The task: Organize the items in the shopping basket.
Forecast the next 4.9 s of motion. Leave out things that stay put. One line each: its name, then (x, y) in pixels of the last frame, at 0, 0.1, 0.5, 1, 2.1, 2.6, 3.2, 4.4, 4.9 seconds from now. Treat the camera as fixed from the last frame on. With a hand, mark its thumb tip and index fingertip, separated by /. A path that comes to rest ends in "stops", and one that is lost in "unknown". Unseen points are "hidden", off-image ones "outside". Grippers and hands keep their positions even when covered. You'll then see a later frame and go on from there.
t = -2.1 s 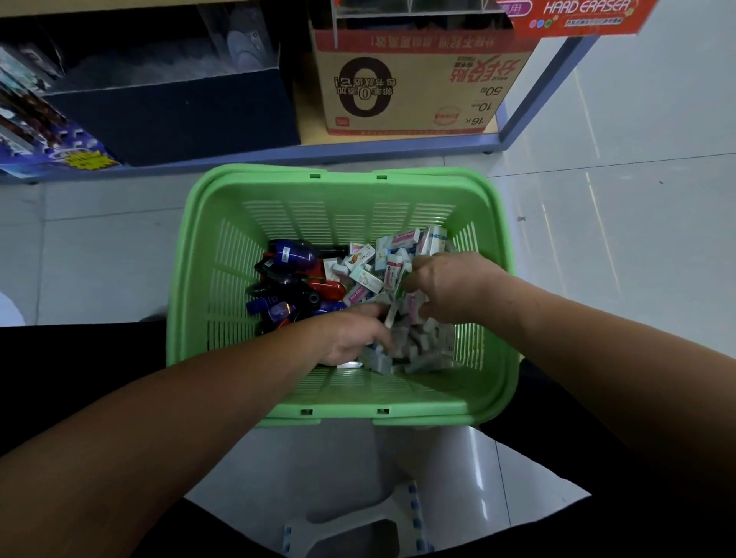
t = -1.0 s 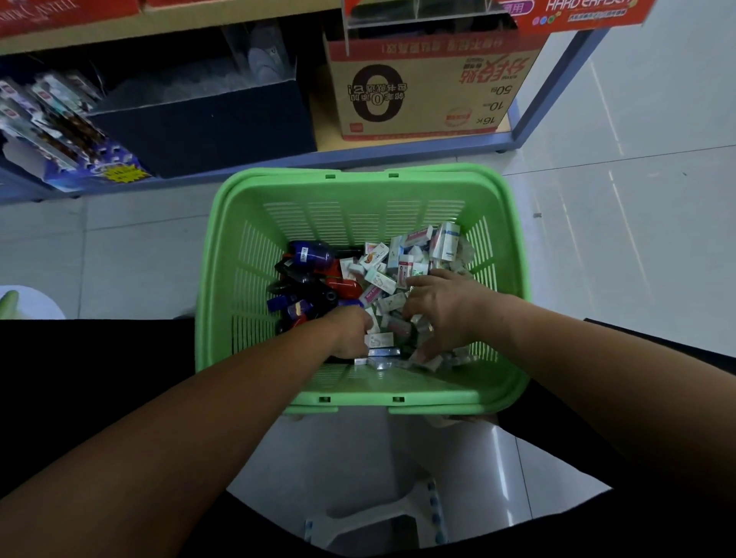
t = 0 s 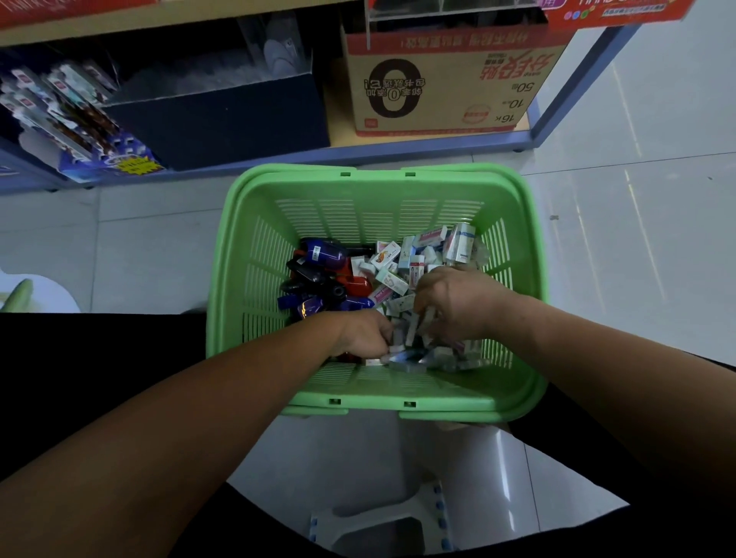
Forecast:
left hand: (371, 351)/(391, 350) (376, 353)/(394, 347) (374, 355)/(391, 350) (374, 358)/(382, 354) (359, 335)/(368, 309) (308, 295)/(320, 277) (353, 283)/(354, 267) (361, 262)/(361, 254) (382, 305)/(390, 292)
right hand: (425, 331)/(412, 308) (423, 322)/(412, 302) (422, 317)/(414, 297) (395, 366)/(391, 335) (392, 333)/(382, 319) (371, 345)/(368, 327) (379, 298)/(370, 276) (388, 263)/(384, 250) (412, 255)/(400, 240)

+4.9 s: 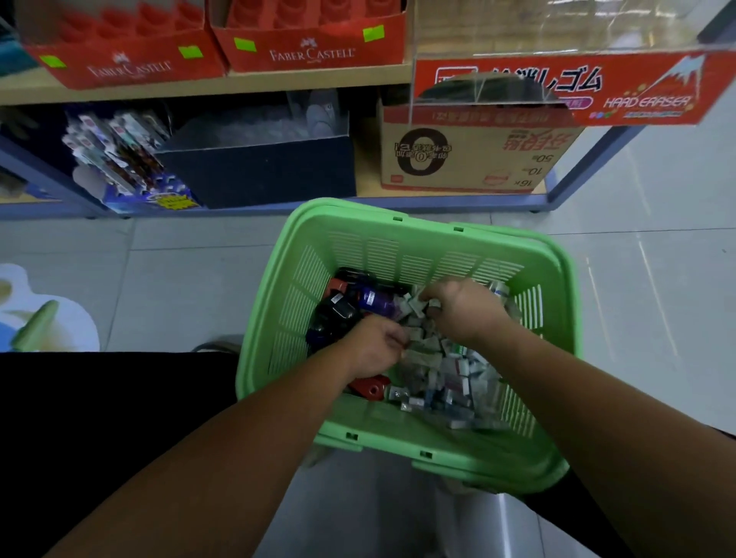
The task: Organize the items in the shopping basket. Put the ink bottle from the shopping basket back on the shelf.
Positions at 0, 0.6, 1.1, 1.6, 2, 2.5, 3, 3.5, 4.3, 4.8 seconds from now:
blue ink bottle: hidden hidden hidden hidden hidden hidden hidden (332, 261) outside outside
black ink bottle: hidden hidden hidden hidden hidden hidden hidden (328, 317) (211, 93) (218, 72)
red ink bottle: hidden hidden (368, 296) (363, 300) (351, 305) (353, 292) (383, 285) (355, 242) outside outside
black ink bottle: hidden hidden hidden hidden (369, 297) (372, 297) (399, 285) (381, 243) outside outside
left hand: (399, 356)/(407, 343) (379, 315)/(377, 289) (345, 324)/(351, 294) (359, 324)/(347, 302) (346, 342)/(336, 312) (357, 335)/(351, 313) (368, 336)/(368, 323) (338, 263)/(338, 270) outside outside
right hand: (431, 309)/(420, 293) (399, 320)/(403, 298) (380, 298)/(391, 281) (368, 310)/(384, 287) (358, 312)/(372, 291) (355, 308)/(357, 293) (386, 298)/(386, 276) (356, 253)/(356, 230) outside outside

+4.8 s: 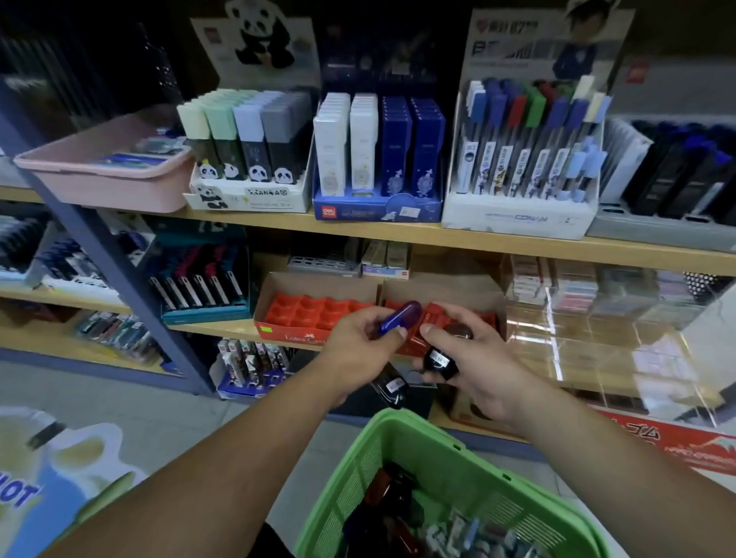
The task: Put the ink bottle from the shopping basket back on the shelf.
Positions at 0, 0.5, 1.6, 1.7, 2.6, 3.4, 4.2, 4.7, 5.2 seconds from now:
blue ink bottle: (399, 319) (352, 318) (368, 316) (367, 315) (360, 296) stops
black ink bottle: (390, 385) (344, 372) (332, 361) (333, 355) (330, 336) (341, 316) (348, 285) (357, 311) (357, 310)
red ink bottle: (428, 326) (419, 327) (398, 292) (394, 296) (402, 292) (394, 297) stops
black ink bottle: (446, 351) (434, 353) (409, 316) (408, 319) (423, 286) (415, 276) (385, 280) (385, 276) (332, 290)
left hand: (400, 329)/(403, 320) (350, 319)/(347, 317) (367, 326)/(368, 299) (365, 325)/(365, 297) (355, 290)/(369, 277) (338, 270)/(338, 278) (351, 290)/(344, 278) (347, 308)/(357, 298) (307, 317)/(317, 307)
right hand: (420, 331)/(426, 305) (410, 337)/(415, 302) (389, 294)/(395, 277) (386, 299)/(390, 275) (406, 289)/(408, 271) (391, 283)/(396, 270) (375, 288)/(384, 272) (384, 274)/(391, 258) (324, 291)/(326, 278)

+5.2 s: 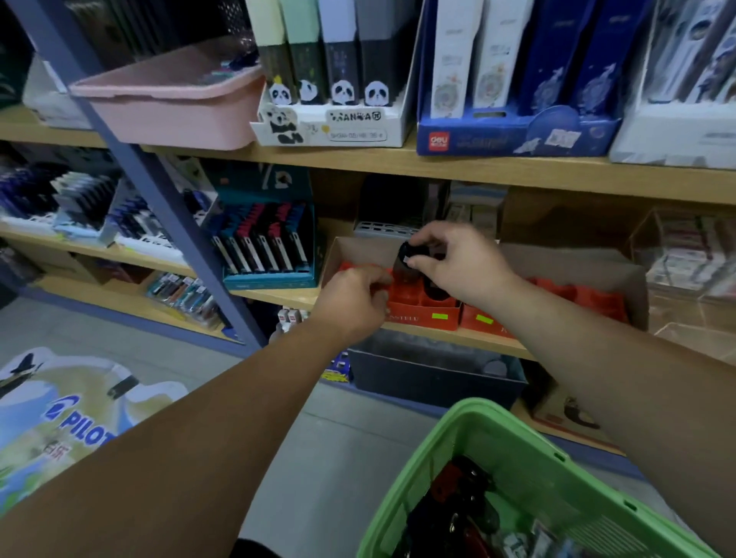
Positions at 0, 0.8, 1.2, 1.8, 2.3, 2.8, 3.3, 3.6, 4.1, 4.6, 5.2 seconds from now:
green plastic shopping basket: (523, 509) (523, 509) outside outside stops
black ink bottle: (414, 258) (410, 277) stops
red ink bottle: hidden hidden hidden hidden hidden outside outside outside outside (548, 531) (562, 397)
blue ink bottle: hidden hidden hidden hidden hidden outside outside outside outside (529, 415) (551, 311)
red ink bottle: hidden hidden hidden hidden outside outside outside outside outside (580, 491) (593, 386)
left hand: (383, 289)/(394, 278) (403, 326)/(410, 321) (420, 488)/(426, 434) outside outside outside outside outside outside (545, 481)/(544, 433) (566, 360)/(545, 331)
right hand: (406, 258)/(408, 243) (450, 350)/(456, 337) outside outside outside outside outside outside outside (533, 456)/(512, 438) (559, 337)/(524, 341)

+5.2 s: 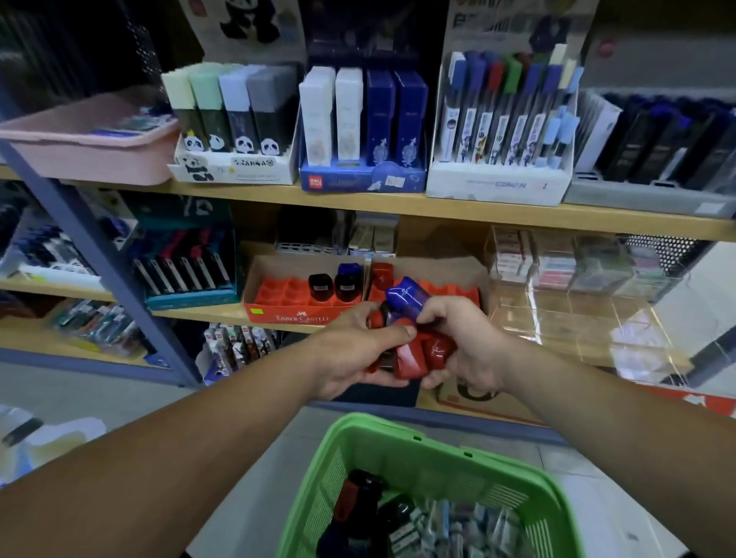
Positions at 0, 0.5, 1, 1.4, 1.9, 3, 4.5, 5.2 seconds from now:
red ink bottle: (409, 354) (400, 309) (412, 280) (414, 282) (415, 278) hidden hidden hidden
blue ink bottle: (408, 299) (435, 306) (424, 320) (430, 305) hidden (406, 294) (369, 273) (312, 258)
red ink bottle: (437, 349) (450, 326) (445, 332) hidden hidden hidden (378, 291) (370, 263)
black ink bottle: (386, 359) (377, 313) (382, 288) (379, 302) (362, 272) (390, 273) hidden hidden
red ink bottle: (376, 322) (364, 295) (360, 276) (368, 286) (338, 276) (348, 292) stops
left hand: (415, 331)/(408, 315) (400, 285)/(386, 280) (406, 272)/(387, 262) (400, 284)/(398, 275) (372, 289)/(367, 270) (349, 264)/(355, 272) (331, 277)/(345, 263) (311, 263)/(308, 242)
right hand: (412, 316)/(395, 324) (427, 285)/(424, 282) (409, 292)/(410, 295) (421, 275)/(424, 271) (411, 271)/(409, 257) (387, 270)/(393, 263) (373, 240)/(367, 259) (363, 276)/(361, 244)

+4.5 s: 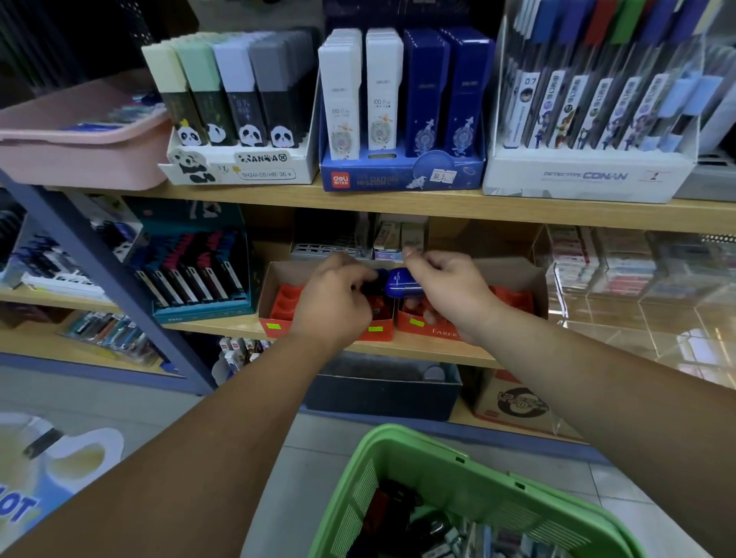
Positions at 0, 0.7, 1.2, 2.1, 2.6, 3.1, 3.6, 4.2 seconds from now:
blue ink bottle: (401, 282) (334, 264) (348, 280) (343, 279) (343, 279) (343, 279) (343, 279) hidden
red ink bottle: (414, 305) (402, 270) (395, 267) (341, 303) (341, 304) (341, 304) (341, 304) hidden
black ink bottle: (428, 530) (428, 530) (428, 530) (428, 530) (428, 530) (428, 530) (428, 530) outside
left hand: (357, 289)/(373, 271) (333, 271)/(329, 247) (330, 275)/(350, 269) (314, 316)/(324, 292) (320, 365)/(326, 354) outside outside outside
right hand: (407, 245)/(400, 267) (394, 287)/(390, 248) (388, 289)/(395, 259) (330, 307)/(330, 283) (356, 412)/(381, 414) outside outside outside

